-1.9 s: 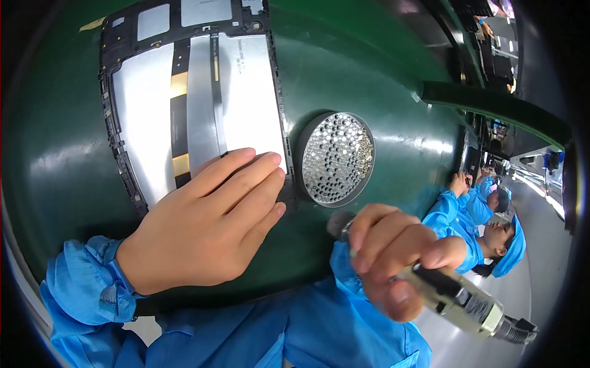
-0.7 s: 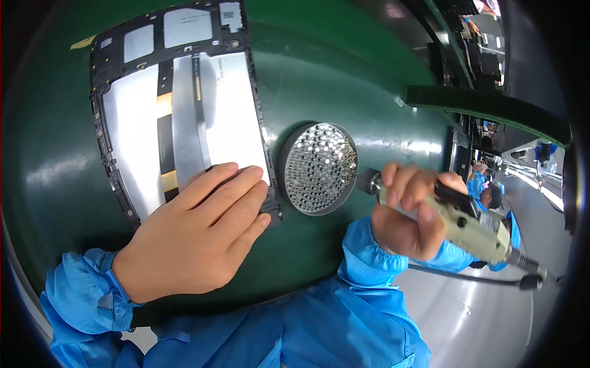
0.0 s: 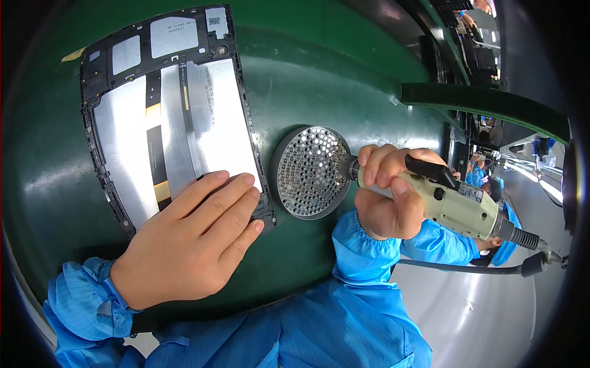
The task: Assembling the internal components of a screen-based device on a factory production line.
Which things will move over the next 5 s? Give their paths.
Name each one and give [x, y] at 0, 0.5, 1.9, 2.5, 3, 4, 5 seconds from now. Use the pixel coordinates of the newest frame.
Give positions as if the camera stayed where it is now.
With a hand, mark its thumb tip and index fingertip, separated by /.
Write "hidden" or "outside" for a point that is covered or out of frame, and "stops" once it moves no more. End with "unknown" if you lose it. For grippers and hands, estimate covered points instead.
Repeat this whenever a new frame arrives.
cream electric screwdriver: [441, 201] [448, 221] [378, 337] [454, 228] [447, 213] [430, 189] [444, 202]
black tablet frame with silver panel: [171, 124] [171, 124] [171, 124] [171, 124] [183, 133] hidden hidden
left hand: [237, 241]/[250, 224] [228, 243]/[234, 231] [226, 246]/[228, 236] [217, 240]/[220, 235] [203, 251]/[223, 234] [277, 136]/[306, 85] [268, 201]/[312, 124]
right hand: [399, 189]/[426, 147] [425, 213]/[455, 167] [307, 323]/[338, 292] [431, 215]/[452, 180] [426, 201]/[441, 176] [406, 176]/[422, 159] [400, 184]/[427, 153]

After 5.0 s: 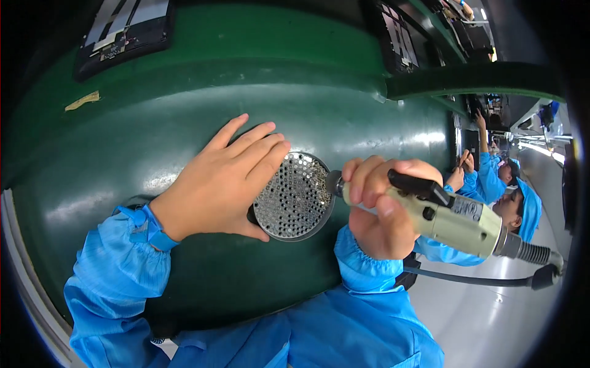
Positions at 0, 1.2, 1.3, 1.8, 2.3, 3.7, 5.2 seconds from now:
cream electric screwdriver: [438, 216] [452, 230] [446, 220] [416, 192] [418, 183] [437, 192] [435, 218]
black tablet frame with silver panel: [398, 39] [398, 39] [398, 39] [398, 39] [385, 31] [165, 182] [172, 168]
left hand: [259, 231]/[287, 148] [265, 230]/[282, 153] [271, 224]/[278, 152] [269, 112]/[260, 98] [351, 71]/[361, 45] [162, 258]/[161, 222] [217, 268]/[221, 255]
right hand: [381, 203]/[410, 160] [410, 219]/[435, 172] [404, 208]/[427, 175] [386, 193]/[405, 167] [395, 184]/[410, 164] [403, 182]/[414, 160] [407, 206]/[416, 168]

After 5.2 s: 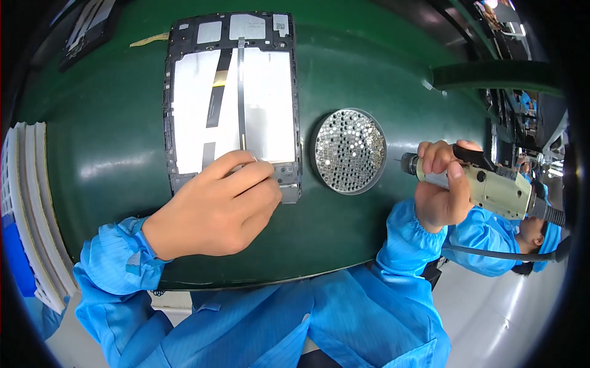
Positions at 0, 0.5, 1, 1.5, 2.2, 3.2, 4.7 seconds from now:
cream electric screwdriver: [479, 187] [462, 234] [425, 226] [401, 212] [458, 196] [462, 138] [345, 246]
left hand: [262, 211]/[271, 196] [285, 203]/[285, 186] [294, 200]/[280, 191] [282, 205]/[285, 189] [269, 204]/[284, 186] [266, 196]/[285, 185] [273, 195]/[274, 181]
right hand: [455, 170]/[463, 137] [433, 248]/[470, 188] [400, 257]/[429, 176] [376, 230]/[394, 163] [431, 209]/[452, 146] [421, 128]/[434, 91] [292, 241]/[313, 203]

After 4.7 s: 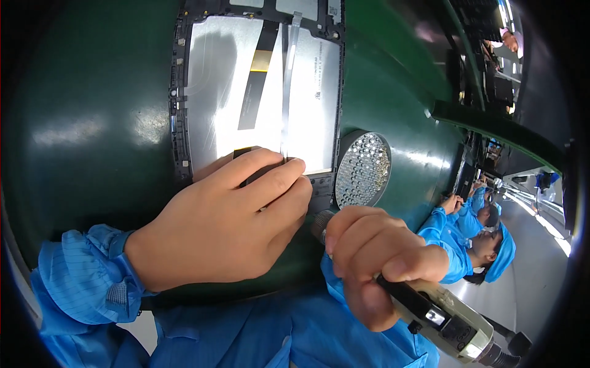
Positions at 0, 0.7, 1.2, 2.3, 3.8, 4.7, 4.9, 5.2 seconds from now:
cream electric screwdriver: [424, 305] [475, 244] [475, 228] [457, 209] [476, 198] [469, 188] stops
black tablet frame with silver panel: [260, 97] [260, 97] [260, 97] [306, 109] hidden hidden hidden hidden
left hand: [287, 218]/[290, 203] [275, 213]/[278, 206] [253, 230]/[275, 217] [251, 215]/[277, 207] [317, 205]/[353, 126] [320, 204]/[348, 132] stops
right hand: [352, 292]/[397, 270] [463, 240]/[490, 208] [459, 217]/[478, 191] [446, 194]/[457, 176] [445, 173]/[464, 153] [434, 164]/[456, 143] stops

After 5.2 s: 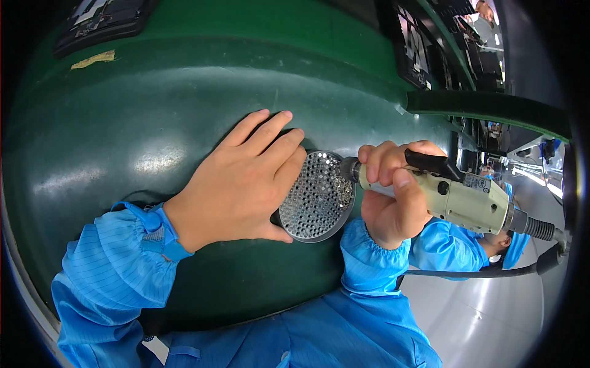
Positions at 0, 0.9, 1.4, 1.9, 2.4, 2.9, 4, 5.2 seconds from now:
cream electric screwdriver: [445, 194] [472, 246] [467, 252] [466, 251] [464, 243] [458, 205] [433, 203] [449, 213]
black tablet frame with silver panel: [412, 50] [412, 50] [412, 50] [412, 50] [412, 50] [412, 50] [405, 23] [178, 158]
left hand: [282, 233]/[297, 155] [308, 239]/[317, 167] [327, 216]/[329, 162] [316, 219]/[329, 167] [308, 220]/[321, 164] [271, 234]/[286, 153] [342, 61]/[348, 21] [165, 254]/[185, 221]
right hand: [394, 175]/[422, 141] [459, 235]/[484, 195] [443, 240]/[465, 208] [440, 232]/[462, 208] [437, 221]/[462, 203] [435, 187]/[444, 165] [405, 187]/[423, 177] [425, 194]/[439, 176]

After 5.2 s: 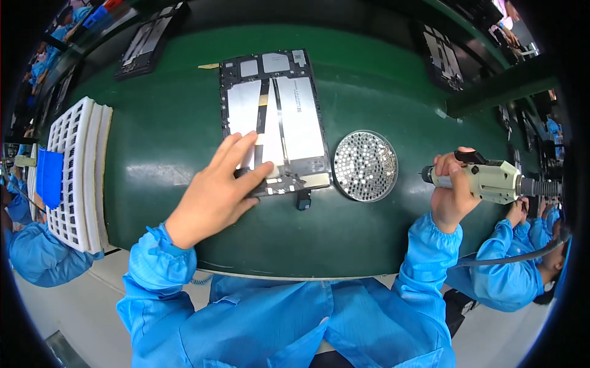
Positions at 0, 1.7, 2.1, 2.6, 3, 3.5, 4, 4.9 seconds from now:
cream electric screwdriver: [479, 180] [482, 183] [447, 199] [378, 162] [373, 160] [382, 163] [471, 150] [450, 154]
left hand: [245, 198]/[268, 168] [304, 198]/[313, 182] [306, 196]/[311, 179] [309, 202]/[317, 186] [310, 201]/[315, 186] [307, 201]/[314, 187] [320, 200]/[330, 180] [305, 209]/[314, 187]
right hand: [454, 164]/[463, 147] [457, 171]/[465, 148] [432, 213]/[446, 158] [363, 182]/[373, 135] [358, 180]/[366, 137] [357, 182]/[369, 143] [440, 142]/[454, 116] [438, 174]/[445, 119]

